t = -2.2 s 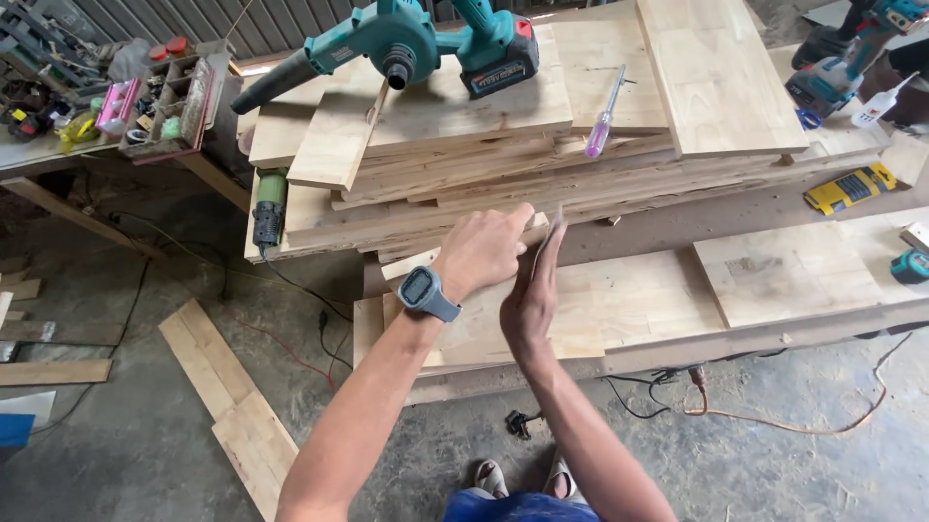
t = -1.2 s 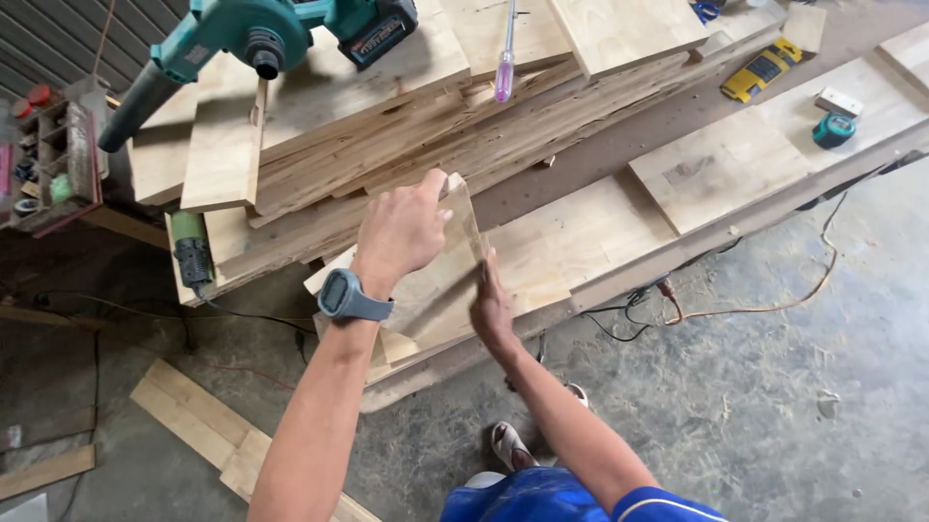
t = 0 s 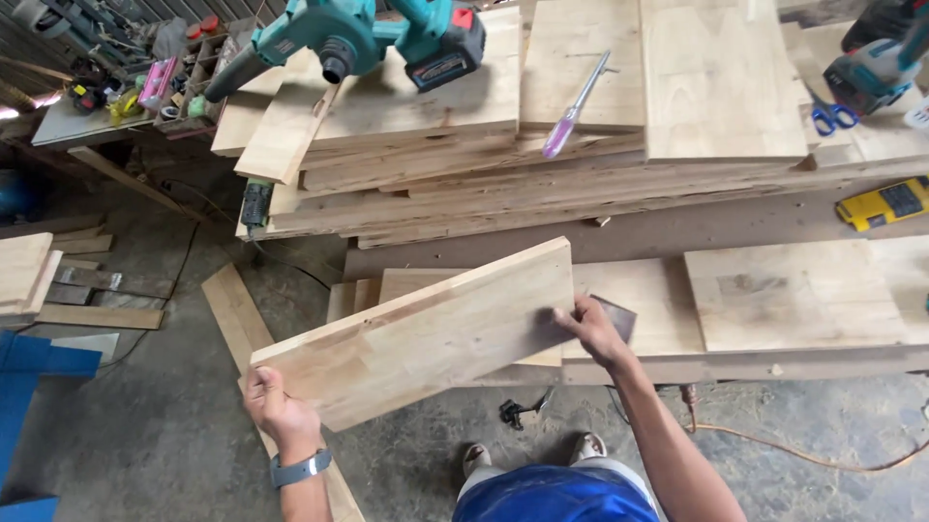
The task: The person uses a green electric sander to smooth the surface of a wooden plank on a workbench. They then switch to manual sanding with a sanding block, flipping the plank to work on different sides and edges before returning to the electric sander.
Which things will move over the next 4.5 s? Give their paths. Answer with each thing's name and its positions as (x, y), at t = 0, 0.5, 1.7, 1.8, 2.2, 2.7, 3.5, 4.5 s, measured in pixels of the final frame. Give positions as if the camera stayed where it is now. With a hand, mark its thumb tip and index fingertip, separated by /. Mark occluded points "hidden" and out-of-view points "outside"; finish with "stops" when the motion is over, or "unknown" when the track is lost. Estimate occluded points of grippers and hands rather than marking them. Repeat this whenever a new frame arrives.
light wooden plank: (424, 334) (566, 393) (828, 416) (829, 406) (850, 401) (797, 333) (718, 324) (686, 339)
left hand: (267, 365)/(280, 380) (447, 327)/(452, 312) (772, 328)/(761, 277) (769, 310)/(747, 269) (670, 293)/(623, 267) (489, 460)/(485, 450) (636, 393)/(618, 367) (663, 419)/(657, 377)
right hand: (559, 313)/(549, 314) (676, 406)/(653, 393) outside outside outside (888, 413)/(885, 404) (747, 435)/(743, 417) (693, 407)/(686, 414)

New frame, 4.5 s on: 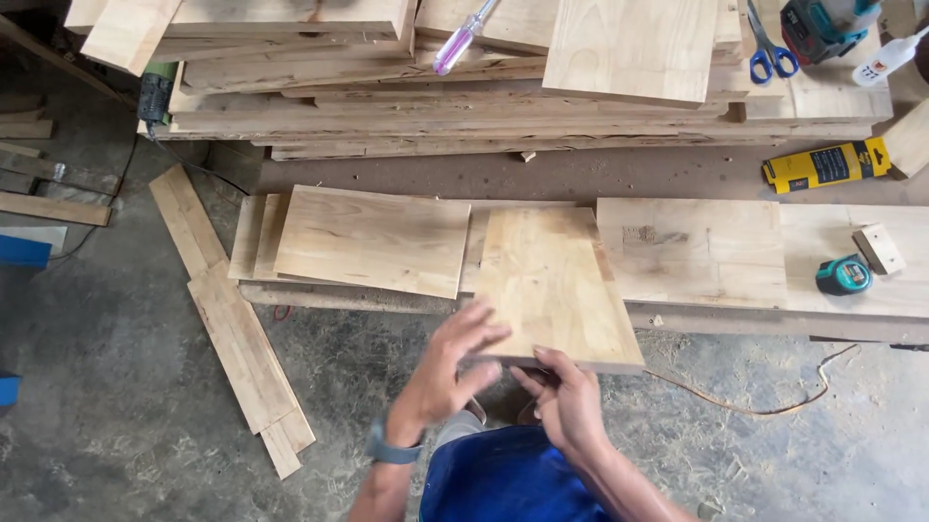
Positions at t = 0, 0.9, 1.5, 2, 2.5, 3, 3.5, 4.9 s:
light wooden plank: (552, 287) (566, 212) (569, 188) (547, 201) (508, 208) (407, 242) (340, 257) (358, 263)
dark sandpaper block: hidden (511, 259) (663, 209) (582, 193) (569, 186) (596, 188) (598, 238) (552, 238)
green electric sander: (155, 91) (155, 91) (155, 91) (155, 91) (155, 91) (155, 91) (155, 91) (177, 67)
left hand: (490, 362)/(506, 321) (588, 209)/(596, 175) (564, 177)/(563, 130) (489, 222)/(485, 187) (438, 232)/(440, 213) (360, 279)/(351, 271) (299, 277)/(303, 270) (180, 128)/(153, 101)
right hand: (543, 351)/(535, 357) (509, 271)/(517, 261) (622, 227)/(665, 188) (574, 214)/(566, 171) (565, 201)/(549, 166) (600, 206)/(594, 195) (572, 259)/(619, 216) (371, 291)/(382, 303)

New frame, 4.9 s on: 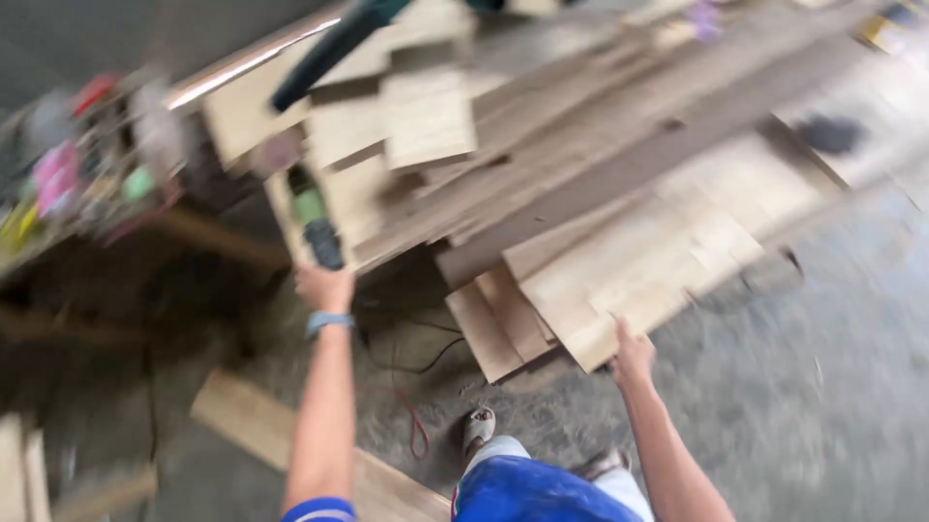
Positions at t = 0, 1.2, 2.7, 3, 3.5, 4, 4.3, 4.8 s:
light wooden plank: (639, 276) (648, 281) (648, 281) (647, 267) (656, 288) stops
green electric sander: (311, 215) (613, 503) (612, 504) (583, 492) (561, 468) (579, 453) (615, 428) (703, 374)
left hand: (345, 270)/(303, 259) outside (562, 294)/(555, 275) (590, 274)/(569, 248) (592, 281)/(575, 261) (586, 281)/(573, 264) stops
right hand: (619, 314)/(621, 325) (661, 486)/(620, 443) (656, 496)/(633, 484) (611, 467)/(603, 467) (584, 434)/(585, 440) (598, 417)/(604, 423) (634, 395)/(640, 403) (720, 343)/(722, 354)

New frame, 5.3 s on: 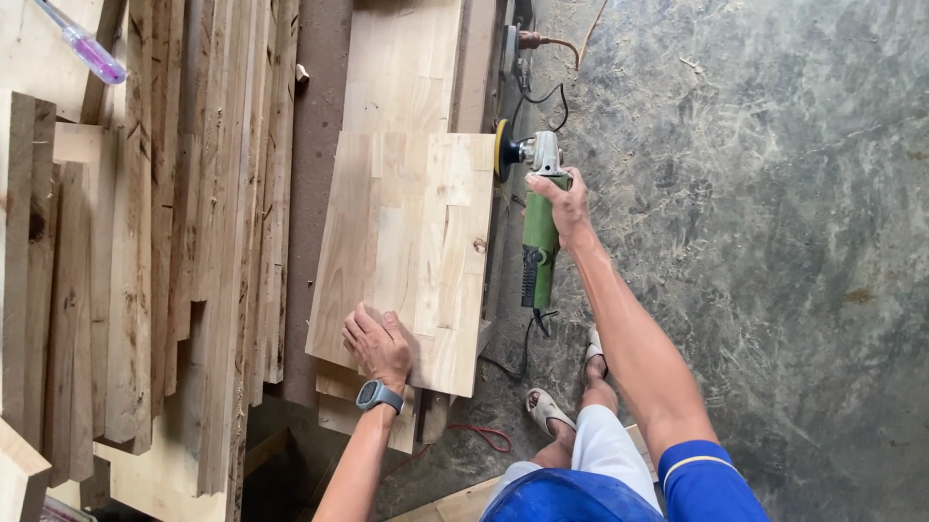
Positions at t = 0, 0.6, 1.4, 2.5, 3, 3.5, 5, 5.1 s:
light wooden plank: (427, 258) (426, 250) (426, 254) (426, 256) (371, 238) (362, 252) stops
green electric sander: (540, 218) (531, 353) (515, 460) (589, 220) (605, 256) (470, 377) (125, 519) (119, 512)
left hand: (388, 314)/(363, 304) (388, 310)/(363, 301) (392, 310)/(361, 293) (492, 331)/(408, 288) (435, 308)/(368, 270) (482, 479)/(447, 446) (204, 487)/(180, 507) (207, 483)/(173, 508)
right hand: (520, 179)/(542, 177) (511, 313)/(529, 303) (499, 407)/(518, 391) (594, 161)/(603, 170) (614, 198)/(609, 212) (481, 291)/(477, 299) (490, 395)/(487, 388) (501, 385)/(499, 379)

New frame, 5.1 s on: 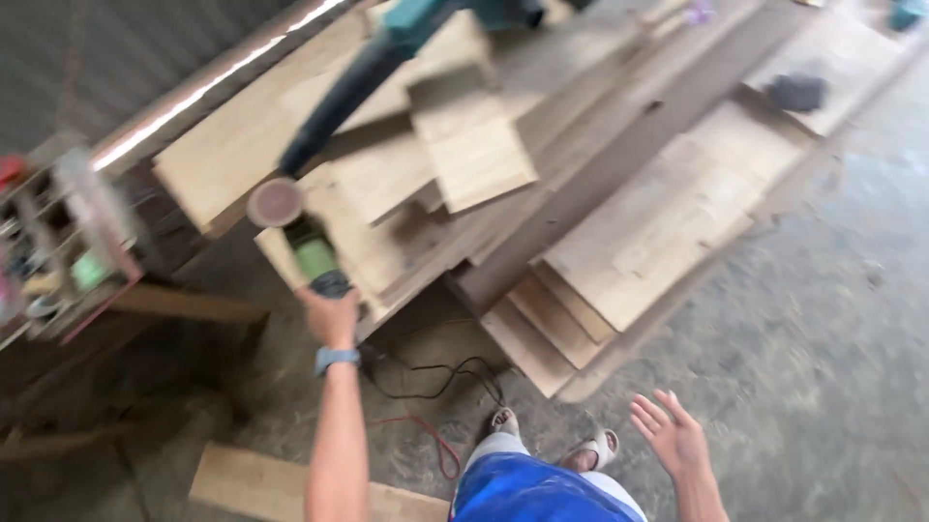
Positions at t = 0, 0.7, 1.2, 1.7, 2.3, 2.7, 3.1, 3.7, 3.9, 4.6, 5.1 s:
light wooden plank: (646, 232) (646, 232) (650, 225) (667, 216) (741, 198) outside outside outside outside outside outside
dark sandpaper block: (794, 93) (794, 93) (777, 104) (720, 114) (788, 182) outside (872, 72) (896, 35) outside outside outside
green electric sander: (311, 254) (366, 282) stops
left hand: (356, 292)/(310, 288) (353, 315)/(306, 324) (578, 300)/(531, 320) (610, 291)/(566, 300) (680, 245)/(656, 251) (925, 152)/(870, 123) outside/(906, 167) outside/(885, 85) outside/(922, 49) outside/(887, 24) outside
right hand: (669, 399)/(655, 395) (750, 301)/(753, 306) (787, 101)/(821, 107) (710, 114)/(724, 109) (794, 182)/(777, 168) (926, 142)/outside (883, 126)/(880, 69) (920, 56)/(879, 32) outside outside outside

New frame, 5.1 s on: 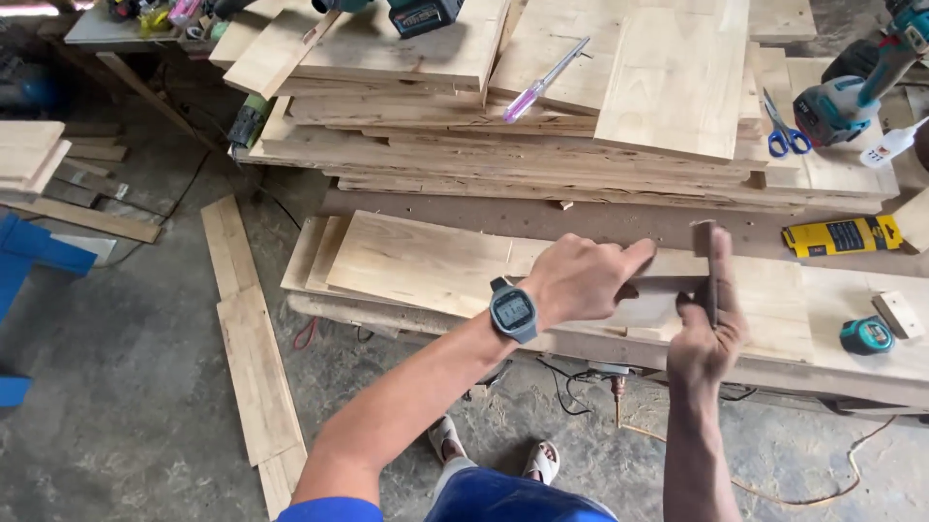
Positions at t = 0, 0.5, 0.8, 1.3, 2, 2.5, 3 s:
light wooden plank: (656, 294) (577, 265) (550, 274) (547, 278) (553, 268) (498, 267) (449, 283)
dark sandpaper block: (705, 268) (618, 239) (614, 252) (646, 275) (626, 267) (643, 285) (555, 298)
left hand: (630, 289)/(642, 258) (564, 276)/(560, 250) (521, 283)/(505, 251) (504, 278)/(484, 256) (522, 258)/(497, 236) (442, 253)/(420, 241) (382, 278)/(371, 274)
right hand: (683, 286)/(715, 234) (609, 255)/(640, 213) (599, 267)/(608, 230) (643, 305)/(640, 260) (640, 303)/(619, 254) (652, 291)/(653, 273) (556, 326)/(562, 284)

